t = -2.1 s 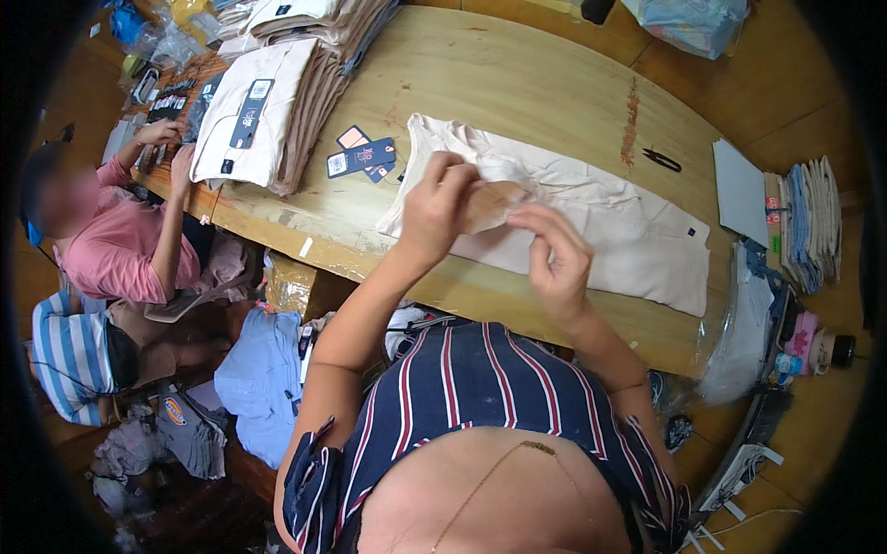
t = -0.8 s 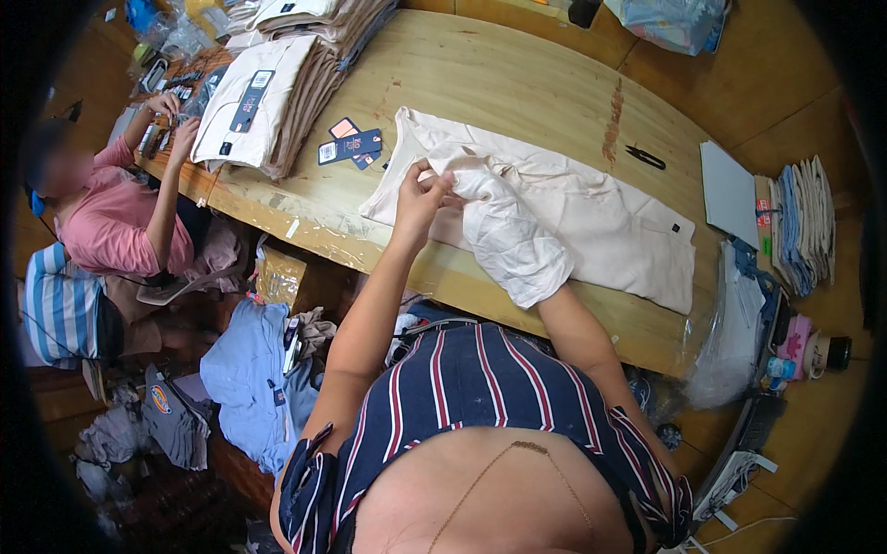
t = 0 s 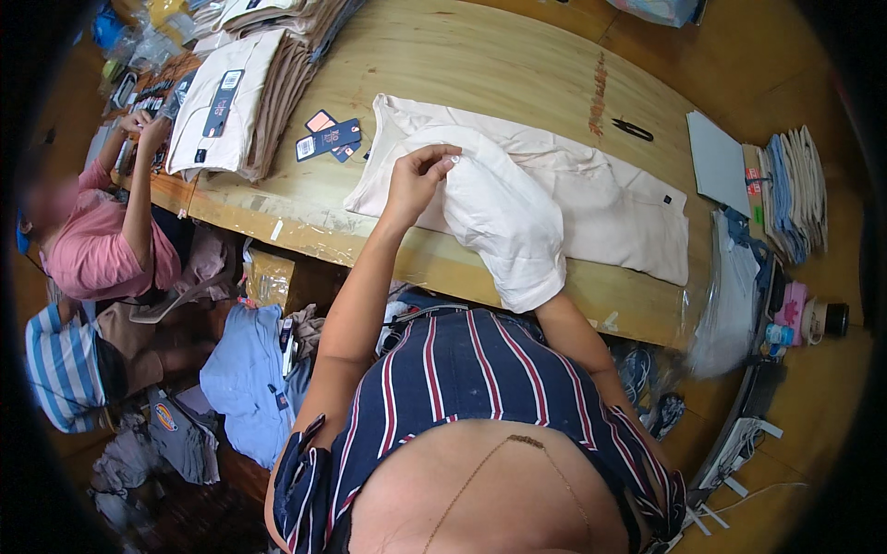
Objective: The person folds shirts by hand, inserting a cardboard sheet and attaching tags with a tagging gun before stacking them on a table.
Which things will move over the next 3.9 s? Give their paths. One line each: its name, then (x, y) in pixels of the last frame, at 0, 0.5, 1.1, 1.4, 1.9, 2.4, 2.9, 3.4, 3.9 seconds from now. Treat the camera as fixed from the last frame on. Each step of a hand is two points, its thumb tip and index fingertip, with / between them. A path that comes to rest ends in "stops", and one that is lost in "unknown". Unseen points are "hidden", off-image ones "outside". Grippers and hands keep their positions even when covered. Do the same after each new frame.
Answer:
cream shirt with hang tags: (524, 194) (526, 195) (523, 186) (509, 197) (501, 203) (504, 196) (520, 192) (523, 193) (535, 191)
left hand: (453, 163)/(457, 153) (454, 159)/(458, 153) (453, 168)/(454, 151) (463, 163)/(463, 149) (469, 164)/(470, 156) (465, 168)/(463, 162) (465, 171)/(465, 168) (383, 187)/(381, 144) (376, 172)/(381, 127)
right hand: (475, 209)/(471, 193) (510, 261)/(513, 246) (526, 222)/(519, 215) (480, 166)/(479, 161) (477, 161)/(480, 154) (476, 161)/(478, 160) (469, 169)/(468, 172) (506, 265)/(515, 235) (518, 242)/(520, 219)

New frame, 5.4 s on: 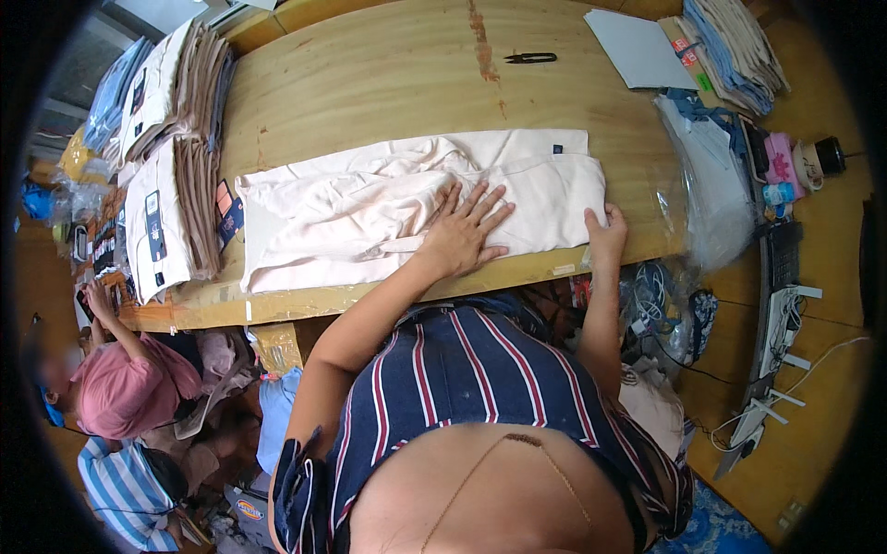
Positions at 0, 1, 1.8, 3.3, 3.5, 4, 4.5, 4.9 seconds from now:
cream shirt with hang tags: (423, 205) (388, 211) (392, 233) (392, 233) (379, 236) (272, 234) (131, 237) (141, 220)
left hand: (503, 244)/(510, 202) (518, 251)/(519, 217) (336, 273)/(318, 258) (316, 241)/(311, 254) (306, 244)/(295, 262) (199, 240)/(184, 246) (125, 289)/(121, 288) (150, 188)/(137, 169)
right hand: (587, 207)/(598, 204) (496, 181)/(467, 162) (356, 150)/(354, 147) (351, 150)/(352, 145) (344, 158)/(350, 135) (266, 109)/(261, 85) (170, 257)/(166, 258) (201, 275)/(187, 273)

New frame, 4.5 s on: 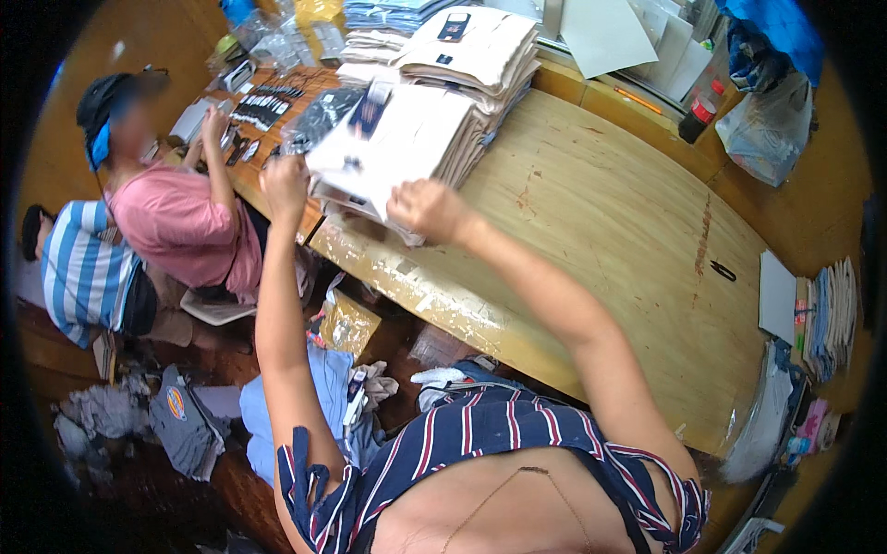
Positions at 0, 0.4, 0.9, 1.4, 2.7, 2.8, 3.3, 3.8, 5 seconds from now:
cream button-up shirt: hidden hidden outside outside outside (683, 550) (515, 459) (532, 450) (620, 301)
left hand: (296, 169)/(294, 164) (406, 118)/(406, 90) (428, 124)/(430, 99) (566, 232)/(569, 203) (682, 551)/(705, 546) (691, 528)/(713, 513) (570, 450)/(574, 409) (535, 481)/(566, 453) (563, 262)/(572, 235)
right hand: (401, 200)/(398, 197) (413, 241)/(400, 227) (719, 275)/(722, 265) (786, 338)/(799, 330) outside outside (646, 492)/(666, 482) (619, 424)/(622, 415) (705, 356)/(723, 343)

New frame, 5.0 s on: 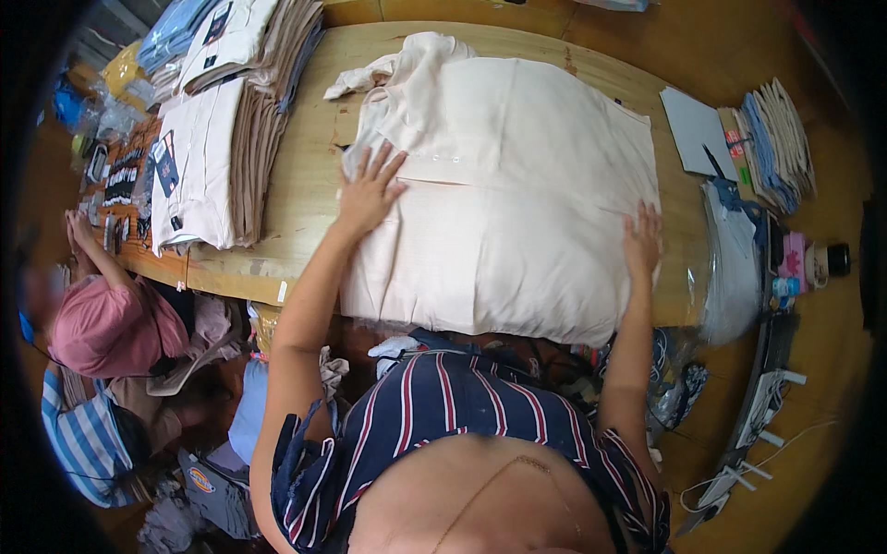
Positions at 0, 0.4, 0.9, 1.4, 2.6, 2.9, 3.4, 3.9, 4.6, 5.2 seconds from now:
cream button-up shirt: (499, 194) (514, 192) (519, 192) (515, 197) (521, 193) (516, 205) (520, 207) (522, 207) (526, 215) (499, 226)
left hand: (403, 183)/(401, 150) (400, 193)/(407, 176) (468, 143)/(460, 148) (292, 301)/(279, 294) (425, 196)/(427, 188) (407, 191)/(404, 184) (407, 189)/(402, 178) (376, 207)/(370, 197) (360, 178)/(366, 174) (300, 110)/(299, 134)
right hand: (629, 219)/(645, 199) (614, 173)/(610, 163) (662, 169)/(660, 165) (599, 155)/(593, 147) (482, 193)/(481, 182) (470, 194)/(473, 184) (473, 191)/(479, 179) (635, 181)/(639, 175) (656, 224)/(664, 218) (629, 311)/(622, 289)

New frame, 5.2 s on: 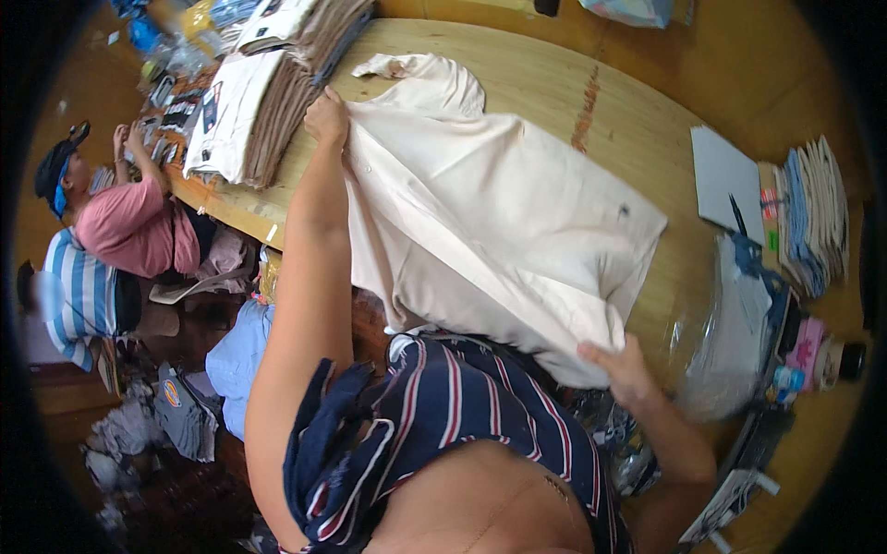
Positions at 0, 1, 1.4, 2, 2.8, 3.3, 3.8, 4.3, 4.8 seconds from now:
cream button-up shirt: (478, 229) (492, 231) (491, 234) (561, 218) (557, 228) (557, 230) (555, 234) (553, 242) (543, 248)
left hand: (330, 87)/(329, 107) (302, 79)/(304, 95) (303, 73)/(304, 88) (481, 156)/(475, 136) (513, 212)/(514, 161) (491, 235)/(501, 206) (488, 232)/(492, 221) (454, 207)/(449, 196) (447, 205)/(444, 197)
right hand: (578, 349)/(585, 325) (591, 420)/(592, 357) (632, 409)/(639, 352) (615, 198)/(607, 188) (543, 188)/(543, 183) (522, 220)/(520, 212) (550, 228)/(547, 219) (535, 229)/(528, 217) (530, 230)/(522, 218)

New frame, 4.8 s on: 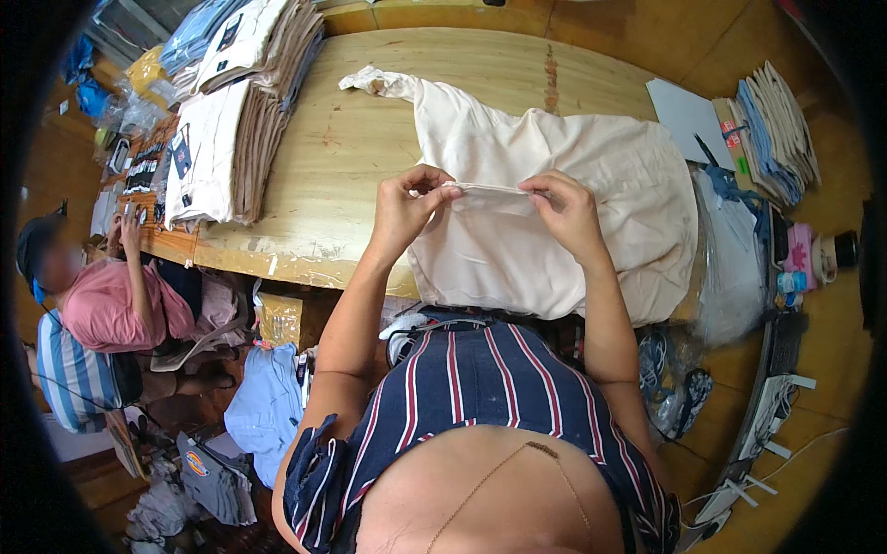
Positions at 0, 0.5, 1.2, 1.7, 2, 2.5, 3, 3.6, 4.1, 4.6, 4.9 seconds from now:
black thread snips: (705, 150) (705, 150) (695, 139) (625, 156) (495, 196) (486, 199) (494, 202) (501, 175) (514, 158) (450, 210) (476, 204)
left hand: (456, 190)/(451, 183) (444, 212)/(451, 203) (467, 195)/(468, 179) (457, 193)/(459, 186) (457, 198)/(457, 195) (464, 205)/(464, 204) (466, 204)/(464, 202) (423, 189)/(423, 187) (460, 228)/(459, 223) stops
right hand: (538, 196)/(528, 187) (614, 184)/(611, 175) (697, 137)/(699, 138) (629, 128)/(628, 119) (486, 205)/(488, 186) (479, 209)/(481, 195) (484, 208)/(484, 196) (488, 182)/(491, 176) (497, 166)/(502, 164) (446, 215)/(434, 206) (471, 216)/(463, 205)

